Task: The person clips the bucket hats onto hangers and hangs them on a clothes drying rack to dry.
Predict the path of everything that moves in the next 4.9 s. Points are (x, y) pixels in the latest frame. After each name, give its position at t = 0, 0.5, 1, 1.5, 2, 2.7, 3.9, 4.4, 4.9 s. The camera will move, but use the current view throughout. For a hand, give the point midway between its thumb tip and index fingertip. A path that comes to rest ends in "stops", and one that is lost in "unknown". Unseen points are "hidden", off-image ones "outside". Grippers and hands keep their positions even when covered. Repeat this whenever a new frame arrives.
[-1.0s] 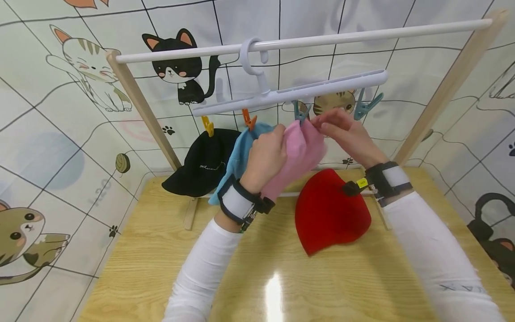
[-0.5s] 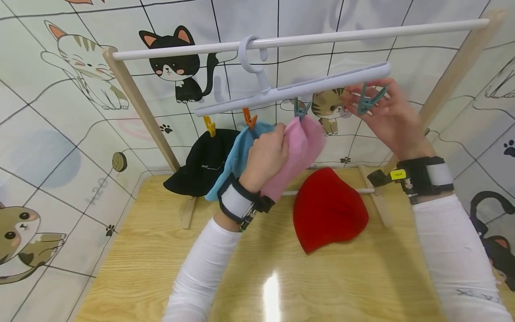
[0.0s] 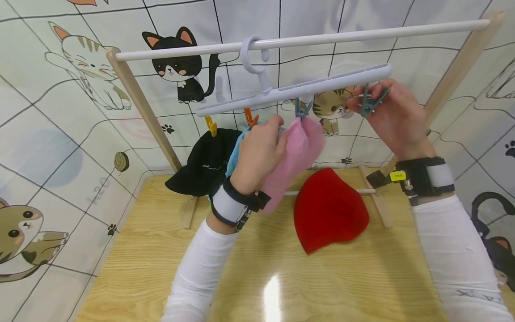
red bucket hat: (330, 210) (330, 210) (330, 210) (330, 210) (332, 204) (327, 206) (310, 203) (304, 197) (311, 187)
pink bucket hat: (296, 157) (279, 164) stops
white clip hanger: (291, 92) (285, 95) (278, 97) (277, 97) (275, 97) (272, 98) (270, 100) stops
teal clothes peg: (370, 102) (361, 108) (356, 113) (356, 114) (355, 115) (352, 118) (346, 123) stops
left hand: (287, 127) (302, 138) (315, 159) (334, 195) (348, 228) (344, 233) (324, 230) (316, 210) (311, 186)
right hand: (382, 96) (373, 101) (363, 99) (361, 103) (359, 100) (357, 104) (353, 114) stops

